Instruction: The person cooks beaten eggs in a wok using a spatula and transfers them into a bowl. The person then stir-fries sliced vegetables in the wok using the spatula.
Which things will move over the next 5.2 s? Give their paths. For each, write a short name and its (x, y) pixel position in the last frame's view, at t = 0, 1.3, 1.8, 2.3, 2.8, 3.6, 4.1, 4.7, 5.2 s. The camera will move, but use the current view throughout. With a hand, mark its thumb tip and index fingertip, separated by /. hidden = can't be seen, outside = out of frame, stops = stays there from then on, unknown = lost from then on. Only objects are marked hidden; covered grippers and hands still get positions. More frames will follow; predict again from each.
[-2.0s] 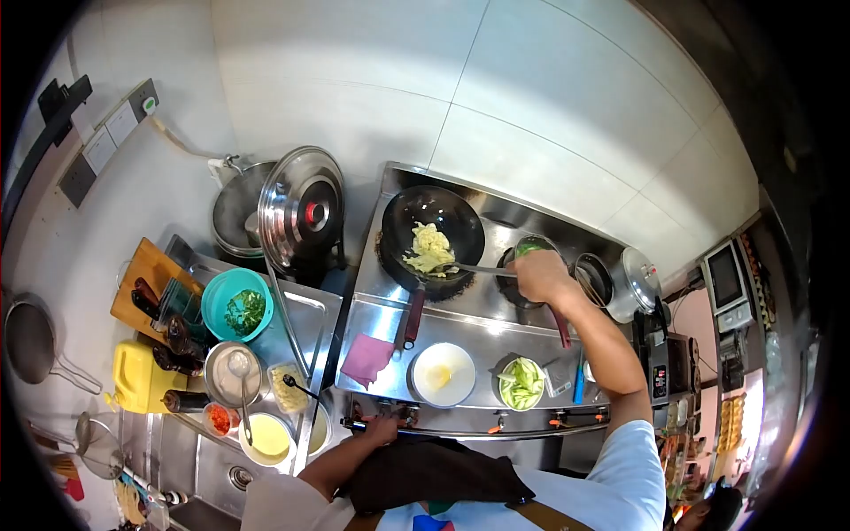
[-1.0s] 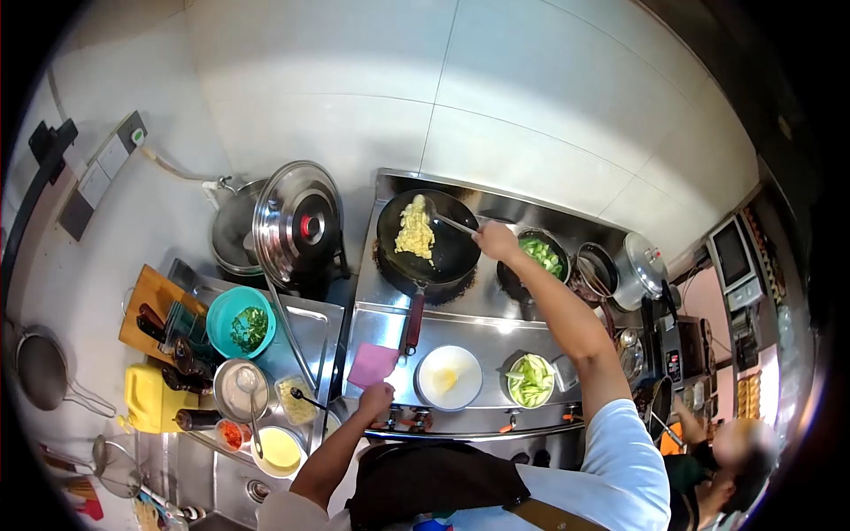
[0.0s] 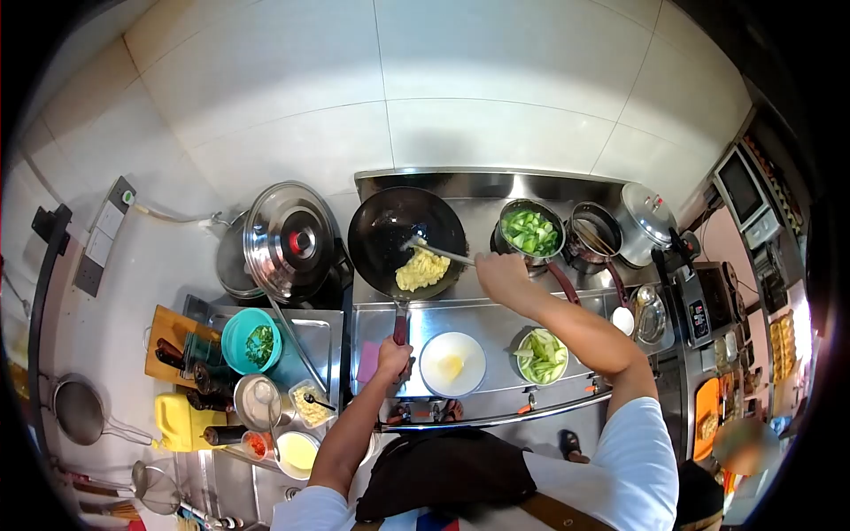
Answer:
black wok with red handle: (406, 243) (438, 288) (449, 293) (450, 292) (452, 298) (451, 299) (448, 292) (445, 289) (418, 239)
long metal spatula: (445, 254) (499, 354) (495, 368) (494, 346) (487, 366) (500, 361) (495, 371) (512, 362) (498, 300)
scrambled eggs: (422, 271) (444, 326) (449, 335) (446, 331) (452, 355) (455, 365) stops
left hand: (410, 349)/(408, 349) (388, 395)/(382, 387) (388, 392)/(382, 383) (387, 390)/(381, 380) (383, 389)/(378, 379) (380, 388)/(373, 380) (379, 385)/(373, 377) (378, 386)/(372, 375) (408, 342)/(403, 344)
right hand: (487, 275)/(487, 265) (551, 401)/(547, 380) (552, 414)/(545, 394) (543, 395)/(534, 368) (546, 408)/(530, 380) (551, 406)/(539, 380) (557, 414)/(543, 389) (573, 401)/(569, 383) (537, 351)/(527, 354)

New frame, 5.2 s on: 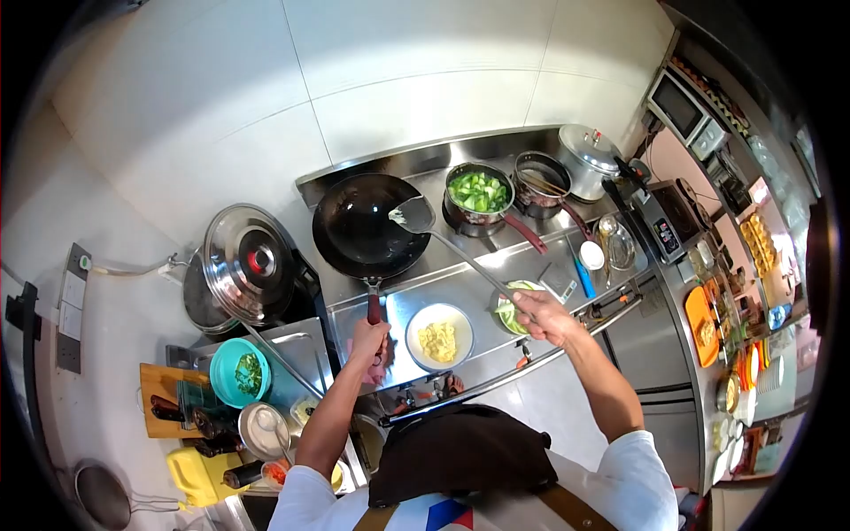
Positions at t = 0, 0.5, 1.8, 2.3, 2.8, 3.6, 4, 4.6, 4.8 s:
long metal spatula: (465, 258) (438, 237) (492, 348) (496, 332) (516, 306) (502, 231) (458, 225) (445, 242) (430, 234)
shallow white bowl: (515, 307) (515, 307) (515, 307) (515, 307) (528, 298) (466, 289) (359, 208) (330, 206) (366, 253)
pale green vegetable slices: (513, 308) (513, 308) (513, 308) (513, 308) (529, 297) (467, 285) (372, 201) (405, 208) (414, 207)
left hand: (389, 325)/(386, 329) (395, 294)/(392, 299) (426, 349)/(434, 355) (455, 374)/(456, 369) (526, 327)/(524, 326) (441, 316)/(437, 309) (344, 206)/(336, 201) (319, 221)/(305, 215) (349, 276)/(345, 268)
right hand: (517, 295)/(508, 301) (477, 288)/(473, 282) (540, 386)/(545, 383) (540, 374)/(547, 372) (568, 342)/(568, 352) (559, 270)/(553, 291) (490, 263)/(482, 280) (469, 267)/(469, 269) (455, 262)/(450, 256)

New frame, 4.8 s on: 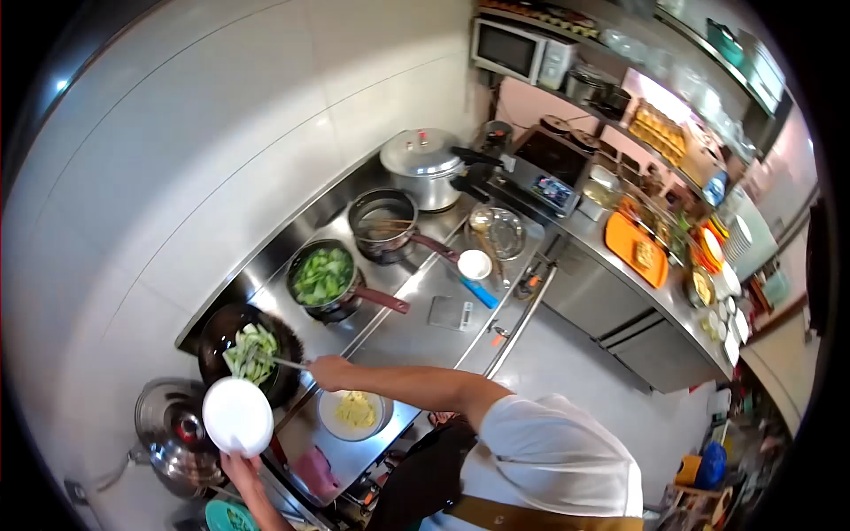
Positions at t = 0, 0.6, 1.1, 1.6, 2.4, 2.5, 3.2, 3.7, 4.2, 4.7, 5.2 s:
long metal spatula: (284, 362) (280, 367) (273, 367) (268, 376) (262, 392) (255, 379) (245, 390) (241, 378) (239, 356) (245, 365) (244, 363)
shallow white bowl: (238, 416) (333, 483) (341, 445) (344, 428) stops
pale green vegetable slices: (251, 353) (255, 360) (233, 376) (224, 394) (213, 411) (215, 403) (212, 406) (213, 415) (220, 399) (215, 400) (205, 391)
left hand: (235, 444)/(231, 435) (321, 500)/(317, 492) (335, 469)/(330, 456) (344, 469)/(344, 467) (387, 480)/(389, 479) (388, 479)/(389, 479) (385, 483)/(387, 481) (385, 482)/(386, 479) (385, 485)/(384, 482) stops
right hand: (319, 376)/(314, 370) (318, 383)/(316, 380) (309, 375)/(308, 369) (303, 382)/(297, 368) (296, 390)/(293, 383) (288, 382)/(283, 372) (282, 397)/(277, 386) (272, 382)/(276, 380) (252, 328)/(259, 323) stops

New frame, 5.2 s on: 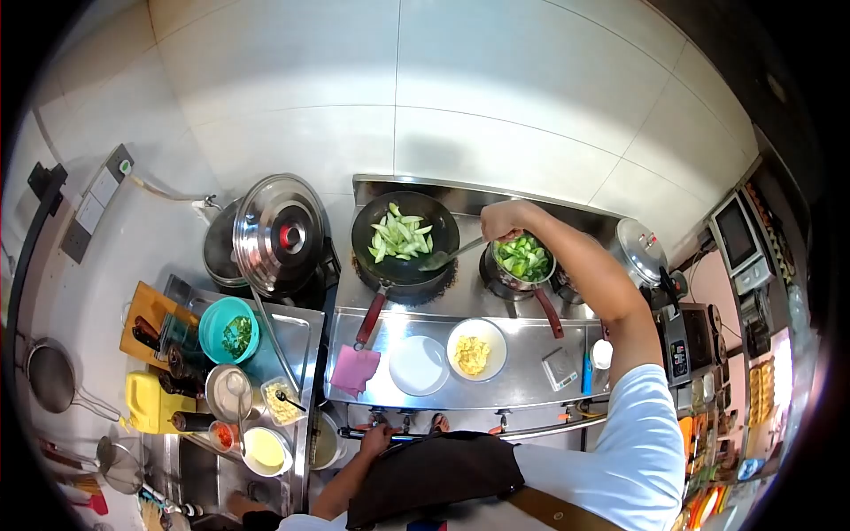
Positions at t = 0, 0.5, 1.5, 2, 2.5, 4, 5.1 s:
long metal spatula: (457, 252) (430, 225) (441, 275) (444, 265) (425, 260) (431, 284) (430, 295)
long-handled steel ladle: (270, 332) (270, 332) (270, 332) (270, 332) (270, 332) (263, 315) (186, 271)
left hand: (395, 430)/(389, 430) (394, 428)/(394, 423) (387, 342)/(379, 333) (379, 373)/(373, 362) (367, 399)/(363, 389) (292, 350)/(278, 341) (195, 328)/(203, 319)
right hand: (490, 239)/(502, 240) (474, 244)/(475, 240) (480, 287)/(480, 286) (479, 283)/(478, 281) (452, 281)/(456, 279) (466, 309)/(470, 307) (452, 315)/(455, 324)

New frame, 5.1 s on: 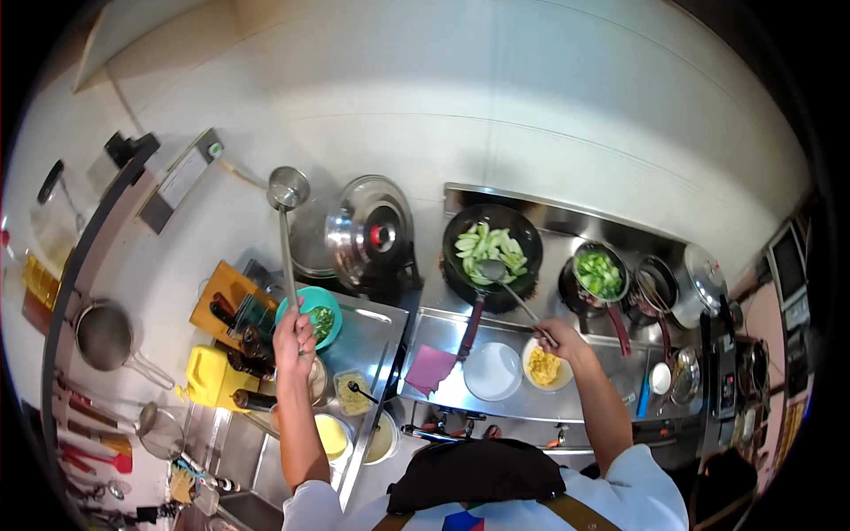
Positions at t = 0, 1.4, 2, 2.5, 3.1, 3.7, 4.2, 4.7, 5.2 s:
long metal spatula: (519, 301) (565, 232) (532, 290) (559, 258) (504, 263) (536, 283) (523, 248) (536, 280) (546, 278)
long-handled steel ladle: (288, 252) (343, 239) (345, 298) (348, 307) (358, 323) stops
left hand: (293, 308)/(301, 301) (383, 313)/(365, 299) (376, 329)/(360, 324) (385, 358)/(363, 334) (438, 330)/(431, 318) (492, 332)/(486, 337) (491, 334)/(484, 336) (467, 363)/(465, 362) (444, 395)/(440, 394)
right hand: (537, 322)/(540, 331) (583, 303)/(586, 291) (567, 309)/(565, 303) (582, 256)/(586, 261) (544, 289)/(534, 277) (563, 302)/(557, 295) (534, 255)/(535, 255) (561, 313)/(556, 303) (569, 309)/(563, 297)

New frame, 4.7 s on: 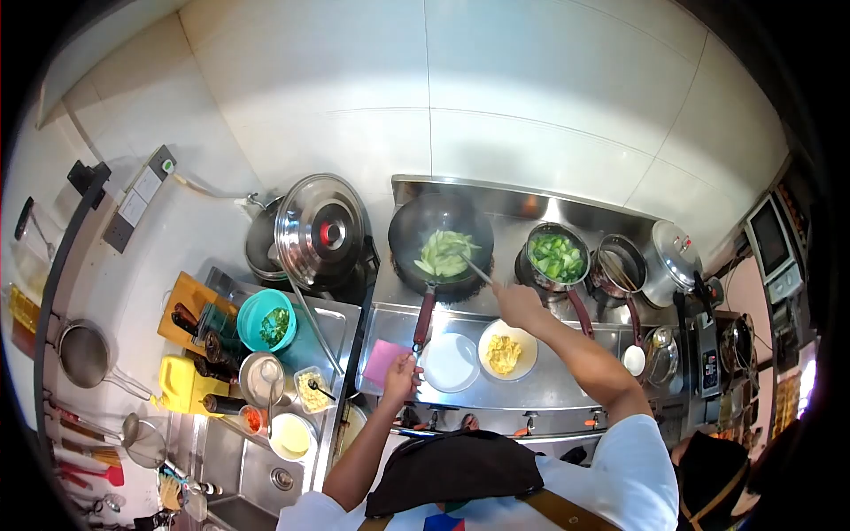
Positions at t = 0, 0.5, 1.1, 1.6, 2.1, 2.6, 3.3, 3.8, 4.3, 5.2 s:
long metal spatula: (477, 269) (488, 267) (472, 279) (452, 278) (447, 289) (445, 276) (458, 280) (490, 277) (472, 274) (469, 270)
long-handled steel ladle: (311, 319) (311, 319) (304, 308) (292, 290) (263, 279) (231, 263) (397, 279) (320, 243) (287, 288) (304, 311)
left hand: (413, 357)/(413, 356) (396, 390)/(393, 389) (338, 354)/(319, 341) (319, 326)/(307, 317) (270, 289)/(267, 293) (226, 334)/(233, 319) (394, 359)/(390, 336) (338, 337)/(320, 313) (316, 325)/(297, 314) (345, 365)/(322, 344)
right hand: (505, 301)/(500, 292) (514, 297)/(508, 284) (501, 316)/(494, 299) (473, 316)/(470, 295) (465, 335)/(471, 315) (458, 316)/(459, 310) (468, 310)/(468, 308) (521, 313)/(516, 294) (494, 312)/(489, 294) (493, 312)/(488, 294)

